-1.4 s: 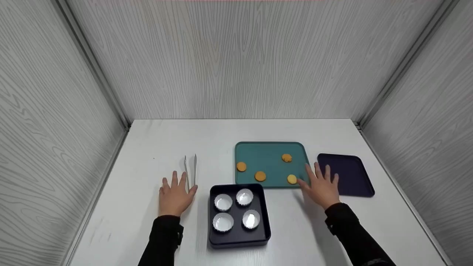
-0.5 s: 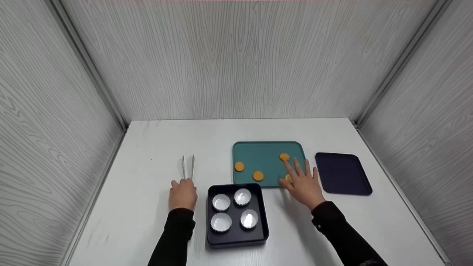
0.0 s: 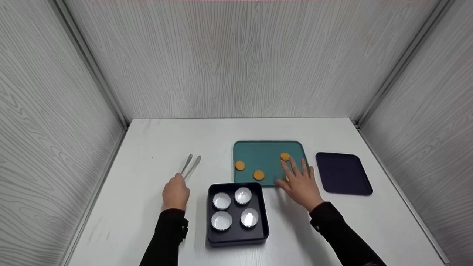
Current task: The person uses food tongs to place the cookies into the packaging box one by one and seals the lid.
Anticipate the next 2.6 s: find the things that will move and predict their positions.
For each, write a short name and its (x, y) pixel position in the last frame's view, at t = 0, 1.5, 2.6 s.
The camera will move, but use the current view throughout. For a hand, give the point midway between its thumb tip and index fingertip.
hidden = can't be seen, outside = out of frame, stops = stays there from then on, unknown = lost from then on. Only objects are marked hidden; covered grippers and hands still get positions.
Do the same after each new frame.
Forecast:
metal food tongs: (188, 170) (258, 171) (293, 169)
left hand: (180, 181) (258, 194) (209, 188)
right hand: (277, 168) (251, 171) (291, 170)

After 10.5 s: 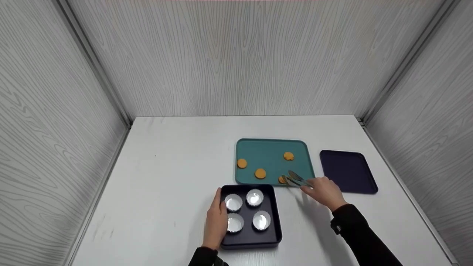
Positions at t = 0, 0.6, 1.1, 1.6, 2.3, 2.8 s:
metal food tongs: (299, 181) (297, 180) (295, 178) (294, 178) (282, 179) (270, 192)
round yellow cookie: (283, 180) (282, 181) (281, 179) (282, 176) (268, 177) (255, 190)
right hand: (300, 183) (298, 185) (297, 181) (297, 180) (286, 183) (274, 193)

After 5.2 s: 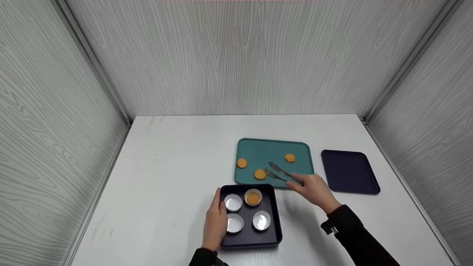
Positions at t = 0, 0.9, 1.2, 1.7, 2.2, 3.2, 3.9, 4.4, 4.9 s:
metal food tongs: (283, 174) (307, 164) (306, 163) (303, 162) (301, 163) (298, 161) (293, 161) stops
right hand: (284, 178) (306, 165) (305, 164) (301, 166) (300, 169) (298, 167) (293, 163) stops

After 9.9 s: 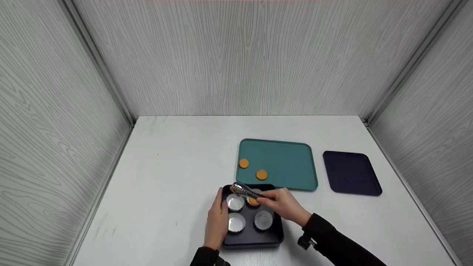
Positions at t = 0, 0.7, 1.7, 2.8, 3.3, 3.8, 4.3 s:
metal food tongs: (249, 192) (247, 200) (245, 201) (248, 193) (256, 184) (264, 175) (274, 170)
round orange cookie: (234, 189) (233, 198) (233, 204) stops
right hand: (254, 198) (251, 205) (251, 206) (253, 200) (261, 192) (264, 179) (273, 173)

